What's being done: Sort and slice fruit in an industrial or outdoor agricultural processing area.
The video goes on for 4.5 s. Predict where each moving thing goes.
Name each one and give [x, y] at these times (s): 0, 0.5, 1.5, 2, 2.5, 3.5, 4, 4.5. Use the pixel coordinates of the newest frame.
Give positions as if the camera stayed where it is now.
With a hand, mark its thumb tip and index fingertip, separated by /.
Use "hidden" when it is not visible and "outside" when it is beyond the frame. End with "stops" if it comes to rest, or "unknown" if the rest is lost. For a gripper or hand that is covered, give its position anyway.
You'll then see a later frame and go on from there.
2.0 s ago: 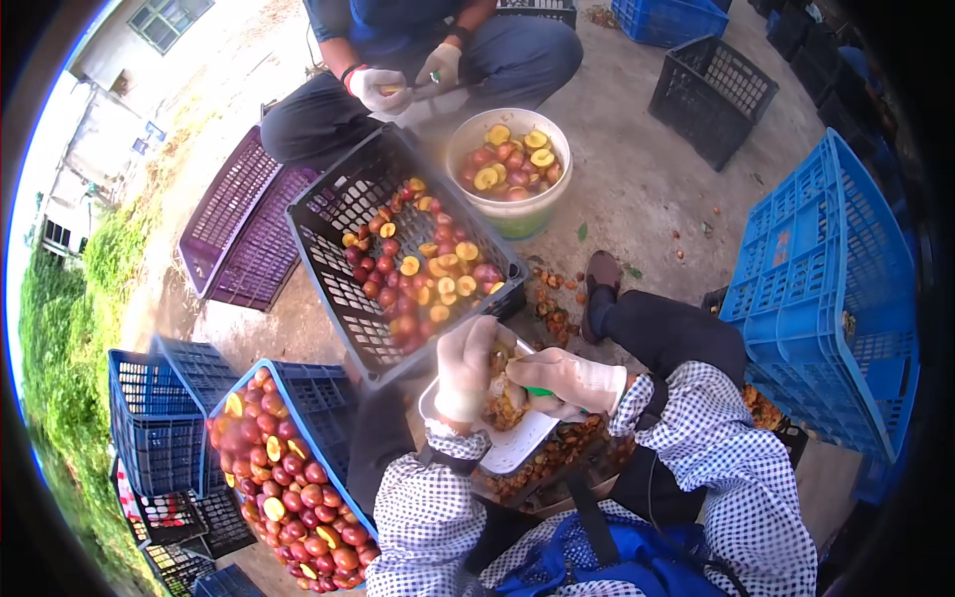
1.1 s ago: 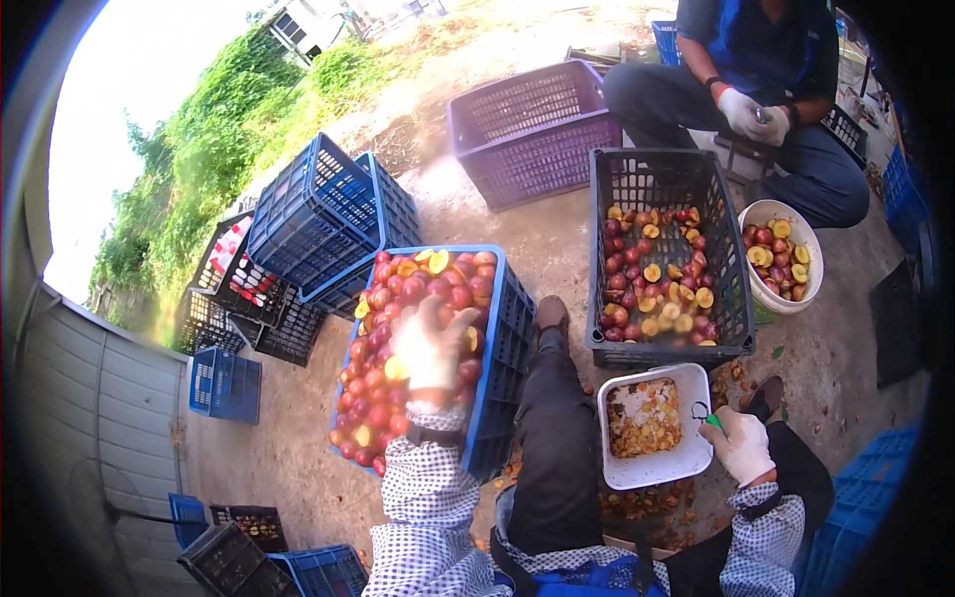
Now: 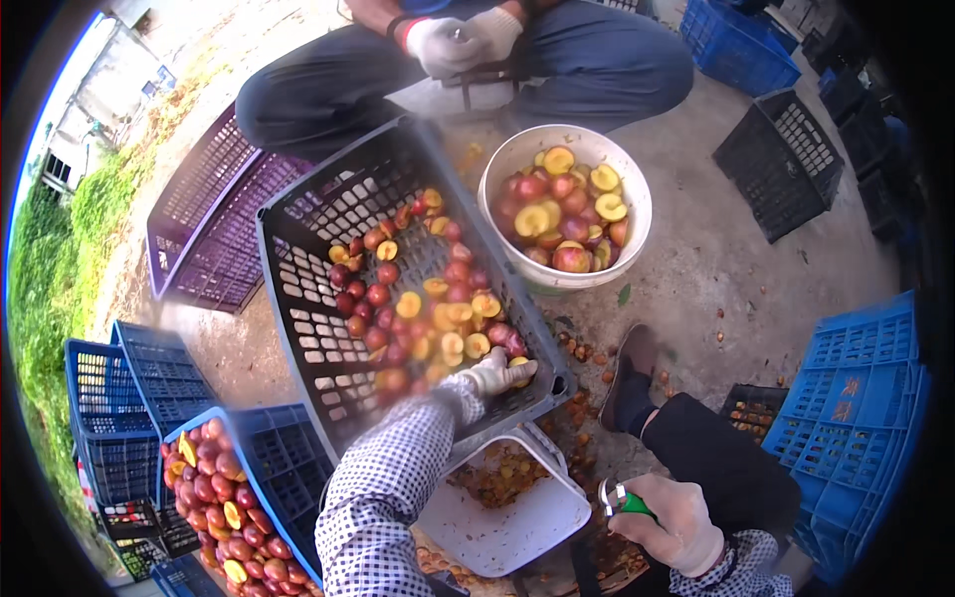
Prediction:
green-handled pitting tool: [624, 500] hidden hidden hidden [629, 477] [523, 498] [493, 488] [511, 491]
plum half: [518, 369] [510, 369] [503, 344] [494, 353] [531, 497] [504, 526] [487, 543] [389, 581]
left hand: [534, 368]/[510, 354] [514, 374]/[512, 365] [514, 362]/[505, 364] [505, 370]/[507, 368] [470, 346]/[532, 364] [441, 444]/[504, 432] [449, 437]/[488, 447] [508, 469]/[504, 481]
right hand: [614, 523]/[623, 501] [584, 541]/[579, 525] [543, 569]/[555, 544] [559, 547]/[555, 517] [624, 512]/[605, 490] [510, 520]/[543, 509] [495, 505]/[508, 488] [497, 512]/[496, 506]

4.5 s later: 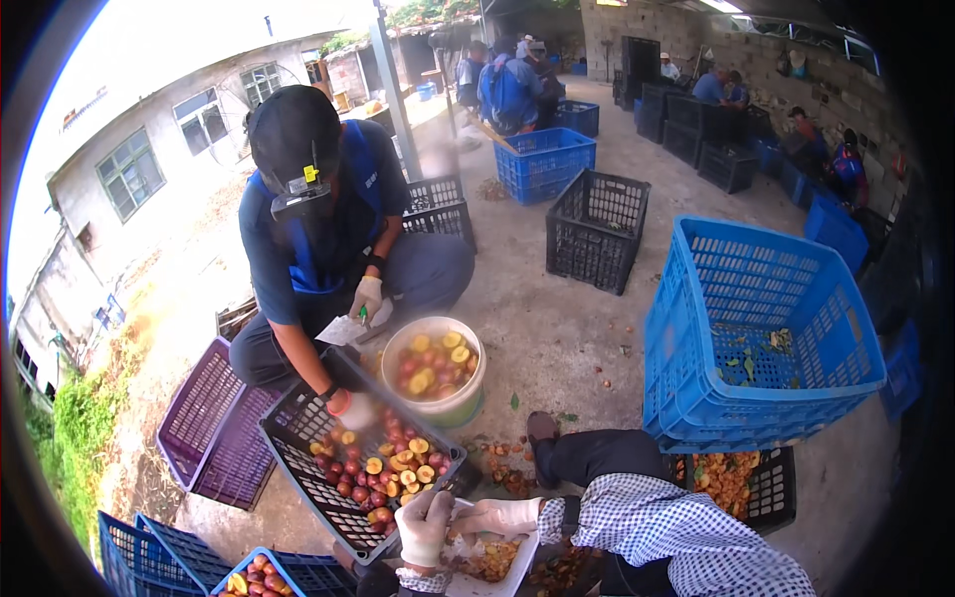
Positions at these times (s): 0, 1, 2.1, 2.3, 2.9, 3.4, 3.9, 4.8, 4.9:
green-handled pitting tool: [456, 516] [484, 519] [439, 565] [470, 513] [474, 494] [536, 478] [531, 492] hidden hidden
plum half: [383, 521] [294, 545] [372, 585] [340, 591] hidden hidden hidden hidden hidden
left hand: [438, 494]/[446, 508] [266, 540]/[282, 521] [315, 573]/[364, 551] [308, 586]/[316, 569] [276, 571]/[249, 566] [461, 481]/[452, 464] [479, 483]/[465, 472] [442, 458]/[450, 463] [442, 459]/[450, 461]
right hand: [453, 531]/[457, 535] [489, 531]/[504, 516] [437, 586]/[431, 568] [471, 532]/[468, 514] [476, 514]/[480, 509] [528, 499]/[533, 494] [523, 515]/[520, 504] [488, 517]/[491, 512] [488, 518]/[490, 513]

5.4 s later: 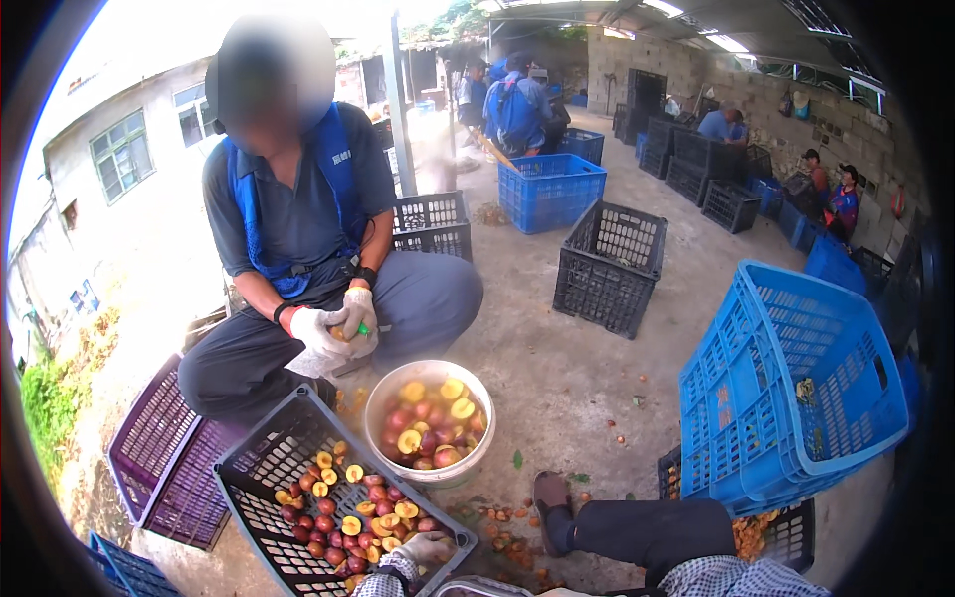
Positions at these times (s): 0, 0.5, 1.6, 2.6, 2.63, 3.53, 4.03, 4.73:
green-handled pitting tool: hidden [524, 549] outside outside outside outside outside outside
plum half: hidden [422, 513] outside [450, 596] [450, 596] outside outside outside
left hand: [454, 550]/[457, 546] [408, 507]/[428, 498] outside/[471, 583] outside/[452, 591] outside/[453, 592] outside outside [452, 586]/[468, 595]
right hand: outside [518, 577]/[505, 558] outside outside outside outside outside outside

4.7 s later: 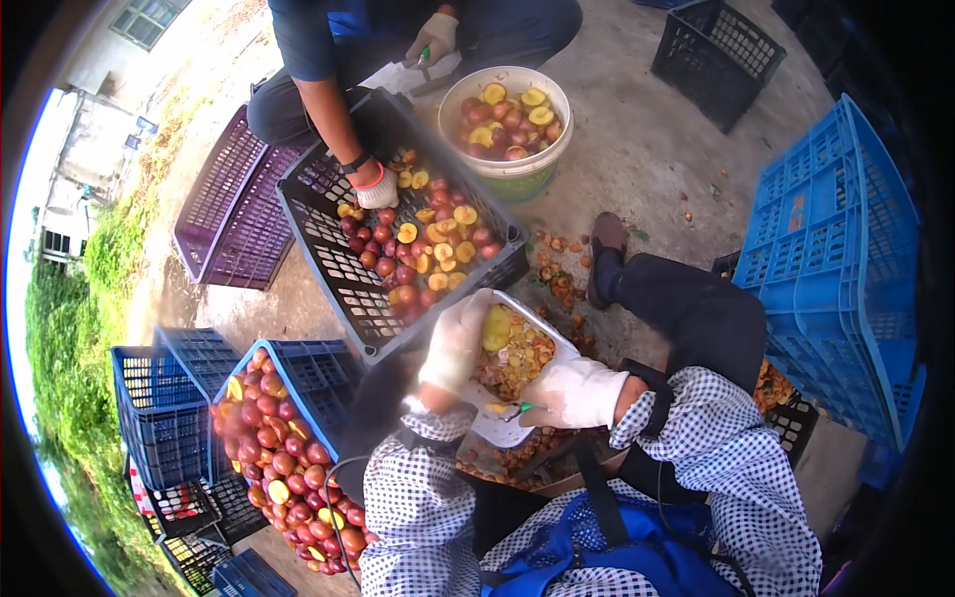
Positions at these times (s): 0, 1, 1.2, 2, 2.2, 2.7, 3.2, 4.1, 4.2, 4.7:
green-handled pitting tool: [518, 409] [523, 321] [532, 313] [548, 292] [521, 301] [511, 312] [495, 331] [504, 395] [504, 405] [521, 368]
red-skinned plum half: hidden hidden hidden hidden [405, 294] [481, 313] [467, 327] [472, 333] [463, 327] hidden
left hand: [482, 290]/[495, 309] [286, 461]/[268, 456] [286, 452]/[262, 445] [441, 251]/[443, 232] [367, 287]/[407, 270] [463, 300]/[481, 266] [436, 298]/[488, 295] [452, 294]/[493, 318] [441, 290]/[484, 310] [281, 405]/[286, 399]
right hand: [529, 422]/[537, 406] [523, 336]/[536, 336] [530, 330]/[545, 331] [547, 305]/[538, 307] [535, 320]/[522, 313] [493, 335]/[511, 321] [501, 345]/[518, 332] [515, 382]/[523, 392] [515, 398]/[523, 395] [527, 384]/[540, 369]

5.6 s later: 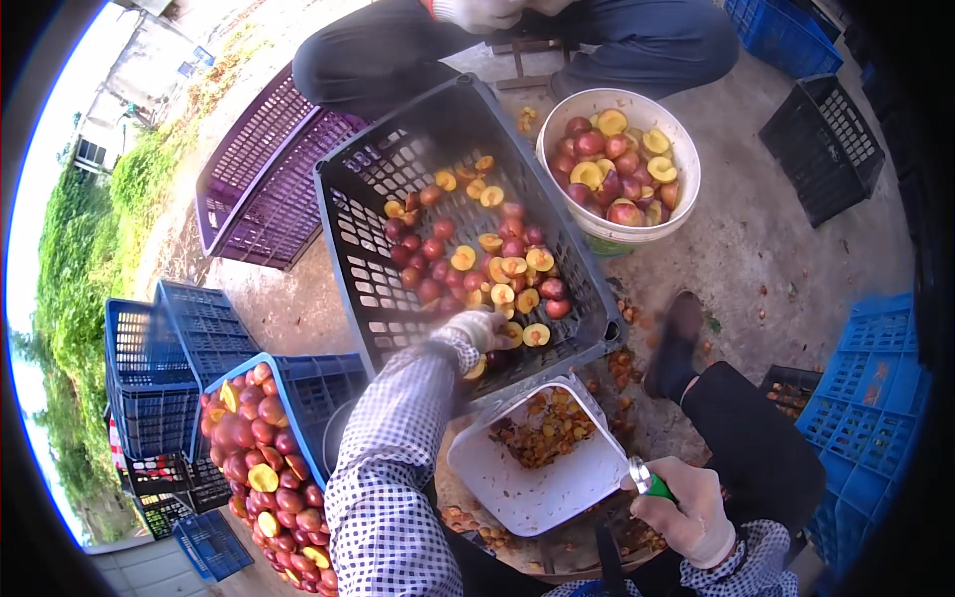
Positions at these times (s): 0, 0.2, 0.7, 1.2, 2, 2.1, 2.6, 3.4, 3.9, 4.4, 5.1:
green-handled pitting tool: [651, 482] [634, 477] [621, 482] [611, 488] [601, 426] [656, 396] [643, 443] [649, 457] [633, 418] [632, 449] [581, 494]
handful of plum halves: hidden hidden hidden [516, 335] [565, 473] [599, 444] [575, 457] [577, 463] [573, 464] [590, 444] [530, 495]
left hand: [511, 345]/[504, 324] [530, 349]/[515, 331] [522, 352]/[505, 343] [525, 339]/[524, 331] [574, 515]/[598, 455] [597, 503]/[619, 406] [592, 493]/[587, 388] [591, 497]/[599, 407] [580, 500]/[597, 408] [604, 481]/[602, 400] [532, 543]/[564, 422]
right hand: [635, 504]/[636, 484] [619, 499]/[628, 473] [610, 506]/[620, 483] [600, 519]/[602, 499] [575, 468]/[573, 426] [610, 440]/[608, 401] [601, 471]/[624, 433] [613, 469]/[637, 446] [602, 457]/[605, 423] [613, 452]/[584, 417] [575, 521]/[589, 487]

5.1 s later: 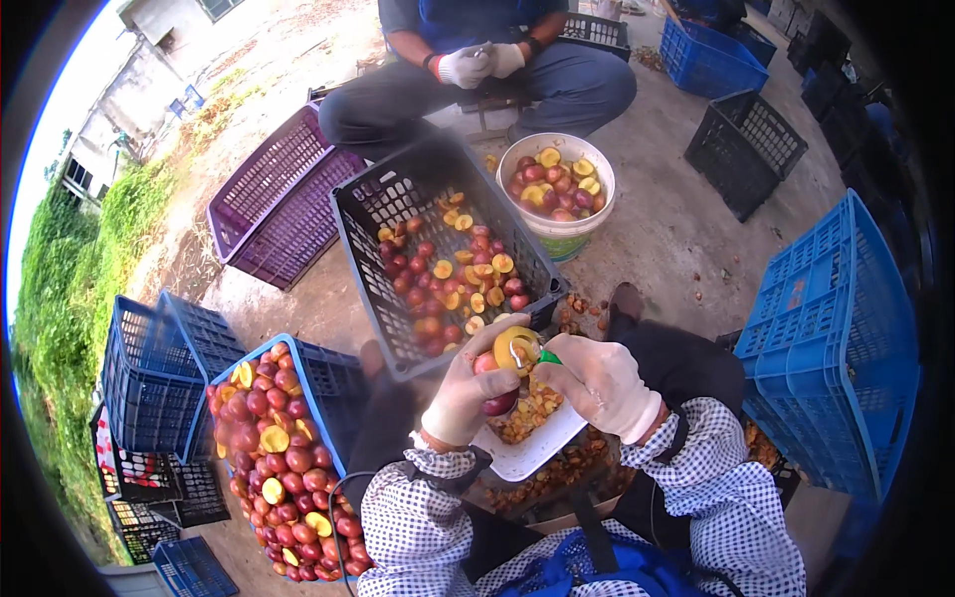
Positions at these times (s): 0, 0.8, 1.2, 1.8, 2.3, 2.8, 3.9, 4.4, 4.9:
green-handled pitting tool: [542, 355] [545, 363] [544, 368] [538, 370] [575, 400] [543, 386] [465, 407] [550, 388] [520, 298]
handful of plum halves: [507, 363] [512, 369] [511, 376] [508, 375] [522, 388] [512, 380] [420, 438] [443, 381] [466, 325]
left hand: [513, 377]/[523, 322] [515, 366]/[524, 335] [520, 381]/[529, 349] [525, 377]/[521, 351] [529, 402]/[532, 363] [503, 357]/[522, 346] [420, 445]/[393, 415] [256, 505]/[248, 501] [427, 286]/[466, 290]
right hand: [542, 372]/[548, 357] [542, 374]/[559, 366] [547, 384]/[564, 367] [540, 388]/[560, 371] [558, 382]/[568, 425] [544, 402]/[544, 391] [463, 429]/[465, 431] [548, 410]/[553, 400] [497, 325]/[493, 303]

